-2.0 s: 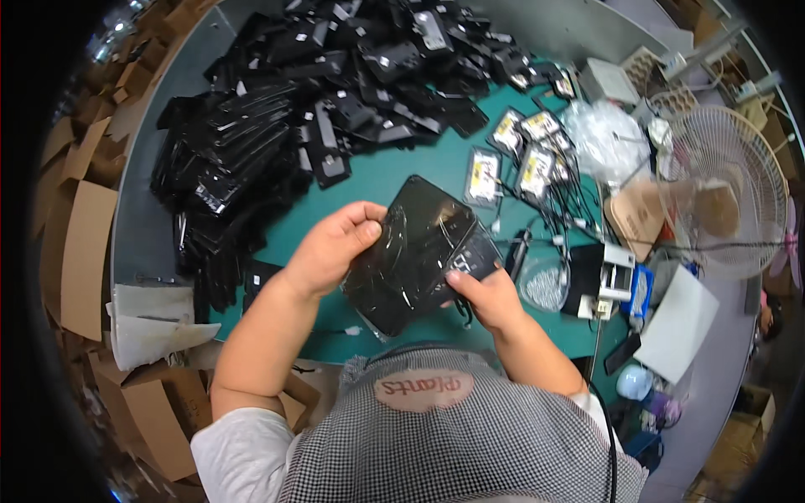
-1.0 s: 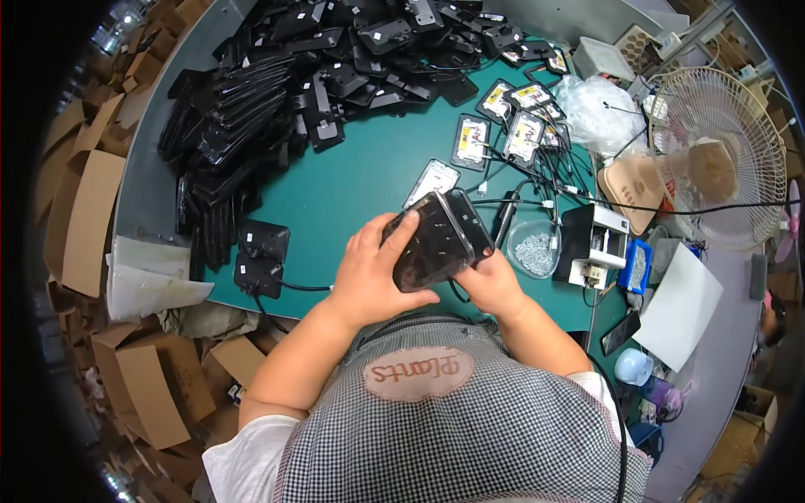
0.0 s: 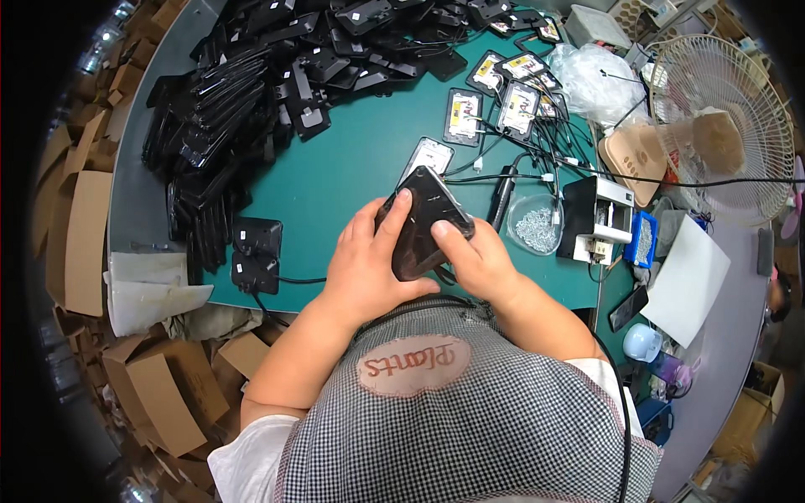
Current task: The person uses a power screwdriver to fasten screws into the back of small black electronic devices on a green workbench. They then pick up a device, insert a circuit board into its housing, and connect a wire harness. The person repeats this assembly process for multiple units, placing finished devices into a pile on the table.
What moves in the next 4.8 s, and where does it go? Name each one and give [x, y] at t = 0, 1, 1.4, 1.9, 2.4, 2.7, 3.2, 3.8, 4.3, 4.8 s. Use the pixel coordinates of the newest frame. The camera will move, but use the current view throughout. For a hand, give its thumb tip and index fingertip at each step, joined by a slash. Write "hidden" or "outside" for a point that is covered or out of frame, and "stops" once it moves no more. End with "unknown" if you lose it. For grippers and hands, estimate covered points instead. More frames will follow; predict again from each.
glossy black front cover with film: [423, 224] [407, 221] [387, 208] [379, 225] [377, 223] [376, 221] [374, 219] [369, 219] stops
black plastic back housing: hidden hidden hidden [375, 43] [375, 43] [372, 58] [350, 130] [354, 222] [360, 227] [366, 233]
black plastic back housing: hidden hidden hidden [373, 82] [373, 82] [373, 82] [337, 118] [319, 146] stops
left hand: [424, 287]/[406, 195] [405, 276]/[395, 207] [385, 244]/[364, 191] [379, 247]/[359, 210] [379, 243]/[358, 208] [379, 241]/[359, 206] [379, 241]/[355, 205] [371, 258]/[350, 206] [375, 251]/[341, 211] [376, 252]/[338, 214]
right hand: [438, 232]/[417, 229] [415, 240]/[402, 222] [419, 242]/[418, 237] [405, 100]/[411, 72] [413, 103]/[412, 90] [409, 94]/[409, 81] [412, 145]/[415, 139] [385, 235]/[381, 230] [386, 241]/[391, 239] [384, 243]/[390, 241]

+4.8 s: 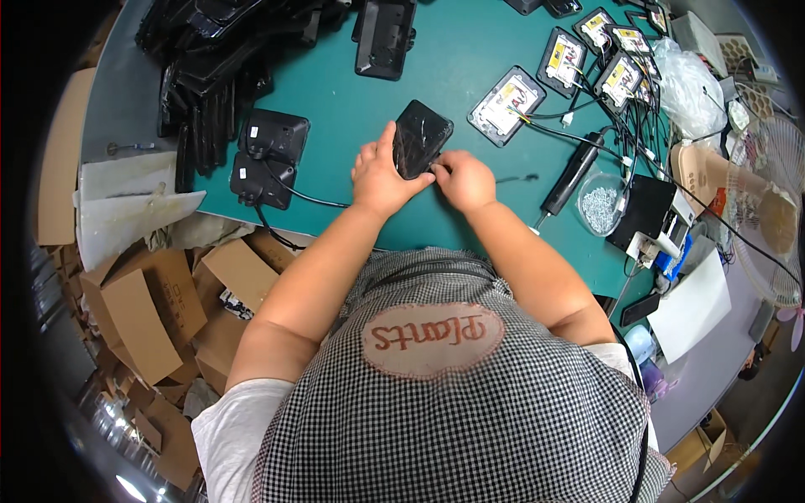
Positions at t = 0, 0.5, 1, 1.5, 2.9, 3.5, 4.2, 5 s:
glossy black front cover with film: [419, 138] [453, 166] [499, 187] [515, 185] hidden hidden hidden hidden
black plastic back housing: [460, 169] [467, 179] [532, 206] [556, 216] [308, 93] [299, 96] stops
black plastic back housing: [384, 38] [384, 38] [384, 38] [384, 38] [384, 38] [384, 38] [384, 38] [442, 54]
display circuit module with cable: [506, 106] [506, 106] [506, 106] [506, 106] [506, 106] [506, 106] [483, 185] [556, 186]
left hand: [426, 180]/[387, 124] [441, 216]/[434, 138] [488, 271]/[470, 148] [490, 232]/[501, 190] [332, 230]/[327, 216] [359, 188]/[357, 175] [462, 165]/[467, 116] [423, 82]/[427, 67]
right hand: [436, 171]/[443, 170] [463, 193]/[481, 120] [515, 223]/[518, 118] [582, 149]/[540, 125] [316, 92]/[318, 72] [487, 76]/[493, 64] [528, 191]/[514, 161] [588, 198]/[579, 172]

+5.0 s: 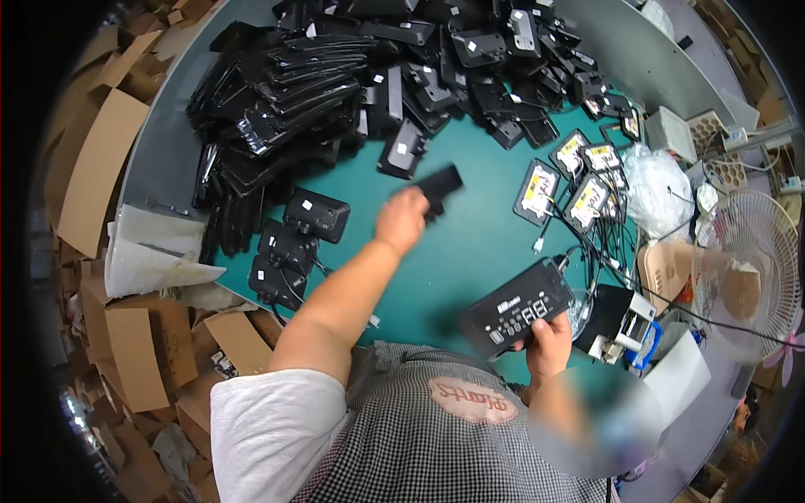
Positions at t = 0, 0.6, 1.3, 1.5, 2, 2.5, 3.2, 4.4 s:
black plastic back housing: [435, 190] [467, 269] stops
display circuit module with cable: [516, 309] [513, 287] [514, 287] [511, 290] [527, 304] [520, 306] [506, 337] [482, 349]
glossy black front cover with film: hidden hidden hidden [374, 71] [419, 117] [468, 313] [490, 334] [483, 334]
glossy black front cover with film: hidden hidden hidden [396, 130] [476, 193] stops
left hand: [418, 214]/[423, 201] [371, 37]/[354, 15] [371, 79]/[339, 52] [377, 98]/[355, 52] [407, 119]/[384, 82] [453, 291]/[466, 285] [472, 368]/[477, 300] [463, 354]/[463, 317]
right hand: [537, 320]/[533, 298] [537, 295]/[533, 274] [536, 297]/[534, 281] [535, 298]/[533, 279] [547, 309]/[546, 294] [504, 312]/[503, 297] [496, 366]/[490, 337] [497, 349]/[501, 326]

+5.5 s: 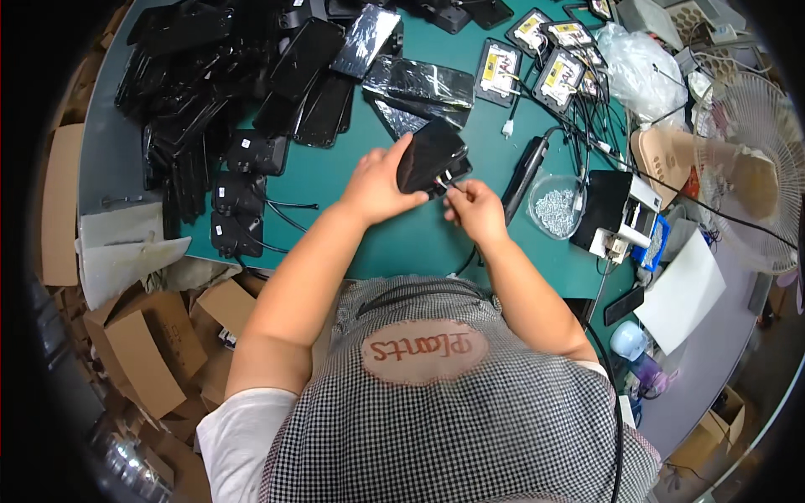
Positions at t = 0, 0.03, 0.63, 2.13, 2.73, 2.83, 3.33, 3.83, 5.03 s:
black plastic back housing: [447, 174] [447, 174] [437, 168] [460, 205] [450, 233] [451, 235] [438, 235] [427, 243] [311, 229]
glossy black front cover with film: [430, 155] [433, 156] [430, 165] [456, 178] [444, 182] [443, 184] hidden hidden hidden
left hand: [420, 201]/[405, 137] [420, 199]/[407, 136] [432, 205]/[400, 150] [440, 222]/[406, 175] [370, 186]/[402, 183] [375, 191]/[406, 191] [404, 218]/[374, 191] [400, 253]/[401, 225] [271, 271]/[265, 256]
right hand: [449, 198]/[448, 197] [447, 195]/[447, 195] [446, 201]/[449, 196] [527, 178]/[478, 173] [523, 211]/[492, 163] [523, 212]/[490, 171] [485, 227]/[489, 178] [463, 255]/[485, 181] [336, 221]/[330, 204]

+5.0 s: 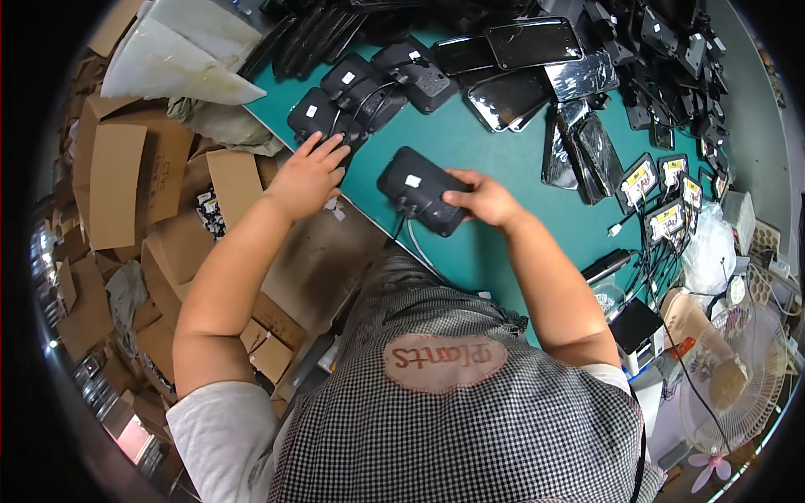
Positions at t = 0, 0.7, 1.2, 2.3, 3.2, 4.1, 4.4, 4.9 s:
black plastic back housing: [424, 190] [392, 174] stops
display circuit module with cable: [638, 182] [638, 182] [640, 182] [633, 338] [623, 293] [629, 291] [613, 305] [610, 315]
glossy black front cover with film: [591, 148] [591, 148] [591, 148] [591, 148] [602, 161] [624, 290] [611, 302] [609, 311]
left hand: [337, 192]/[340, 172] [397, 215]/[416, 181] [389, 208]/[408, 175] [593, 304]/[599, 266] [587, 166]/[606, 137] [568, 304]/[638, 243] [562, 320]/[634, 266] [555, 330]/[625, 266]
right hand: [445, 197]/[442, 174] [501, 188]/[507, 173] [630, 182]/[644, 185] [641, 369]/[666, 320] [613, 305]/[617, 289] [588, 295]/[593, 273] [571, 310]/[585, 287] [577, 326]/[586, 300]

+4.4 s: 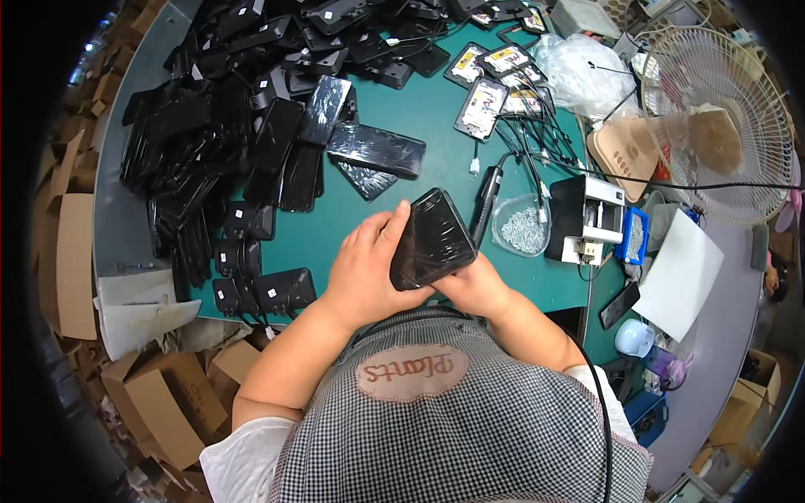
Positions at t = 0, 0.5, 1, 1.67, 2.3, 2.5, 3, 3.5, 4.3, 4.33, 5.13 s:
display circuit module with cable: [436, 239] [439, 250] [447, 247] [391, 286] hidden hidden hidden hidden hidden hidden hidden
glossy black front cover with film: [431, 239] [432, 247] [444, 240] [391, 277] [370, 221] [373, 225] [373, 228] [376, 183] [379, 217] [379, 217] [396, 263]
black plastic back housing: hidden hidden hidden hidden hidden hidden [334, 47] [421, 178] [398, 243] [399, 243] [418, 269]
left hand: [424, 287]/[404, 200] [427, 299]/[400, 208] [409, 290]/[411, 236] [376, 335]/[404, 271] [380, 252]/[354, 212] [381, 253]/[357, 217] [381, 255]/[357, 220] [387, 242]/[329, 169] [398, 271]/[347, 207] [397, 272]/[347, 208] [403, 316]/[371, 236]
right hand: [424, 274]/[416, 247] [431, 282]/[415, 258] [475, 219]/[446, 221] [435, 251]/[422, 235] [414, 202]/[418, 191] [355, 110]/[359, 98] [340, 48]/[346, 44] [400, 199]/[402, 187] [407, 250]/[409, 233] [408, 247]/[410, 233] [413, 306]/[417, 200]

